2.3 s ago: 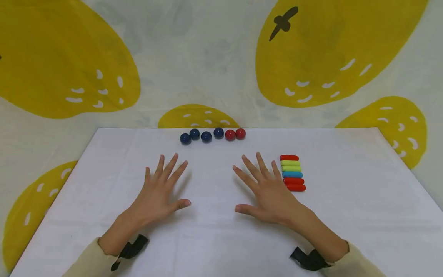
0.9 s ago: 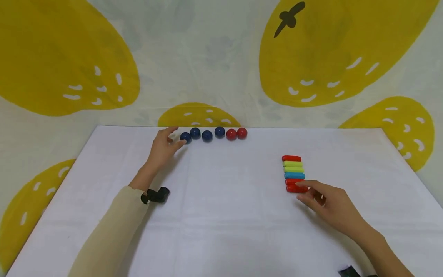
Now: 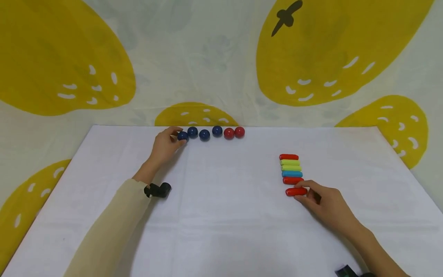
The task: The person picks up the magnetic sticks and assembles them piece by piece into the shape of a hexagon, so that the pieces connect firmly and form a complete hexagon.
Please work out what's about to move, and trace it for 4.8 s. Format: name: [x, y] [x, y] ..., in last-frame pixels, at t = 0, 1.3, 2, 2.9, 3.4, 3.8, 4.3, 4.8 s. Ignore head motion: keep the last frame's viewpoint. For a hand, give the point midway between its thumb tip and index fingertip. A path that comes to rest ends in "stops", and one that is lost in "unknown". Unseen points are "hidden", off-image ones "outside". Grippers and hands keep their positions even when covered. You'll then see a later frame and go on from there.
dark blue magnetic ball: [183, 136] [200, 172] [220, 192] [217, 196] [214, 199] [210, 198] [205, 200] [202, 199]
red magnetic stick: [296, 192] [271, 186] [245, 189] [235, 193] [232, 195] [229, 194] [223, 196] [220, 194]
left hand: [187, 135] [206, 172] [225, 192] [224, 197] [224, 199] [222, 198] [225, 198] [225, 196]
right hand: [303, 196] [275, 190] [246, 192] [239, 195] [237, 195] [236, 195] [237, 196] [244, 161]

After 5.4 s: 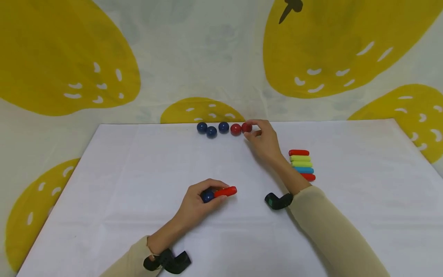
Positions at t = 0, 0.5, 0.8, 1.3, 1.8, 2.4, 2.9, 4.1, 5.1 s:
dark blue magnetic ball: [208, 197] [207, 197] [207, 196] [208, 196] [208, 196] [210, 193] [213, 194] [219, 219] [221, 227]
red magnetic stick: [226, 192] [225, 192] [225, 192] [226, 192] [225, 192] [228, 188] [230, 188] [230, 203] [226, 209]
red magnetic ball: [246, 128] [247, 126] [247, 127] [247, 134] [250, 152] [253, 175] [249, 181] [241, 187] [231, 188]
right hand: [251, 128] [249, 125] [249, 126] [250, 132] [254, 152] [257, 175] [254, 182] [249, 189] [253, 185]

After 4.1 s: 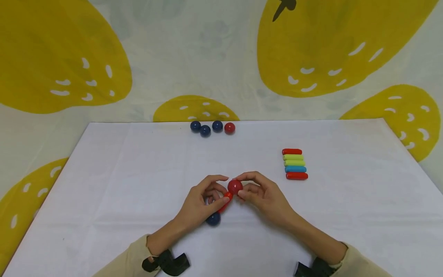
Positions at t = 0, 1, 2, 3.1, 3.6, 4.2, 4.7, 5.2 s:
dark blue magnetic ball: [213, 219] [215, 227] stops
red magnetic ball: [235, 187] [225, 188] stops
red magnetic stick: [297, 176] [297, 176] [297, 176] [296, 185] [293, 185] [272, 176] [257, 178] [248, 180]
right hand: [243, 188] [247, 184] [308, 178] [301, 187] [297, 187] [277, 179] [261, 180] [251, 182]

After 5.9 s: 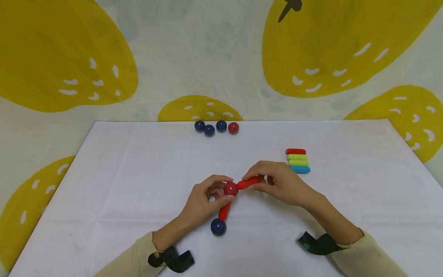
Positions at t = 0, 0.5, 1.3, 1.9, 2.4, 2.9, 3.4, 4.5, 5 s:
dark blue magnetic ball: [218, 227] [229, 234] [234, 239] [231, 238] [230, 238] [230, 239] [224, 237] [220, 235] [219, 234]
red magnetic stick: [224, 209] [227, 214] [225, 218] [223, 217] [223, 218] [223, 218] [218, 216] [218, 214] [216, 213]
red magnetic ball: [231, 189] [226, 193] [220, 201] [215, 198] [214, 197] [214, 197] [212, 195] [212, 193] [212, 191]
red magnetic stick: [249, 182] [239, 179] [225, 183] [222, 183] [222, 184] [223, 184] [223, 183] stops
left hand: [236, 192] [232, 191] [229, 185] [230, 184] [230, 185] [230, 185] [230, 184] stops
right hand: [251, 185] [245, 177] [247, 156] [249, 142] [266, 137] [265, 136] [249, 130] [235, 127] [238, 129]

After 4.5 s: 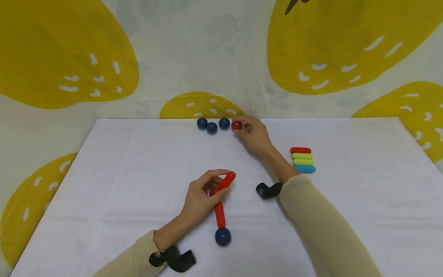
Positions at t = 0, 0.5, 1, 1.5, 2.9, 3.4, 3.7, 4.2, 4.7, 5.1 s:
dark blue magnetic ball: [223, 237] [221, 236] [217, 236] [218, 237] [221, 241] [239, 248] [248, 250] [245, 248] [244, 232] [247, 212]
red magnetic stick: [220, 215] [218, 214] [217, 214] [218, 215] [218, 219] [229, 227] [236, 229] [232, 229] [229, 216] [231, 204]
red magnetic ball: [215, 193] [214, 192] [214, 193] [215, 194] [214, 195] [220, 208] [224, 211] [221, 211] [216, 203] [213, 197]
red magnetic stick: [226, 182] [226, 180] [226, 182] [226, 183] [226, 185] [228, 188] [229, 191] [226, 190] [216, 182] [208, 176]
red magnetic ball: [237, 126] [239, 128] [247, 138] [250, 155] [240, 171] [236, 173] [235, 175] [230, 174] [217, 165] [204, 160]
left hand: [233, 182] [232, 181] [232, 182] [233, 183] [233, 185] [232, 181] [234, 182] [233, 180] [222, 170] [211, 165]
right hand: [238, 125] [242, 128] [251, 135] [252, 154] [241, 172] [238, 173] [237, 175] [237, 175] [258, 156] [288, 141]

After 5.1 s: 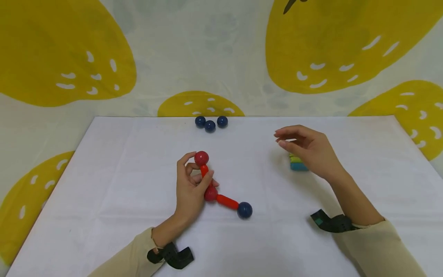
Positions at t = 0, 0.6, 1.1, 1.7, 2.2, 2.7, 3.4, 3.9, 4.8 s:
dark blue magnetic ball: [244, 210] [241, 208] [241, 212] [239, 221] [241, 232] [248, 238] [248, 239] [248, 239] [254, 240]
red magnetic stick: [228, 202] [225, 200] [225, 202] [223, 208] [227, 216] [233, 223] [233, 223] [233, 223] [236, 229]
red magnetic ball: [210, 195] [209, 192] [209, 194] [210, 197] [213, 202] [218, 209] [219, 209] [218, 209] [218, 219]
red magnetic stick: [206, 174] [204, 174] [206, 179] [209, 180] [215, 185] [218, 192] [219, 193] [219, 193] [215, 201]
red magnetic ball: [201, 158] [199, 158] [200, 160] [206, 161] [214, 166] [218, 171] [219, 172] [219, 172] [211, 180]
red magnetic stick: [299, 149] [299, 149] [297, 149] [300, 143] [298, 141] [276, 149] [240, 158] [233, 163] [223, 168]
left hand: [208, 163] [206, 163] [204, 162] [209, 163] [218, 168] [223, 174] stops
right hand: [285, 140] [308, 140] [305, 145] [308, 141] [306, 138] [284, 146] [246, 154] [238, 156] [230, 161]

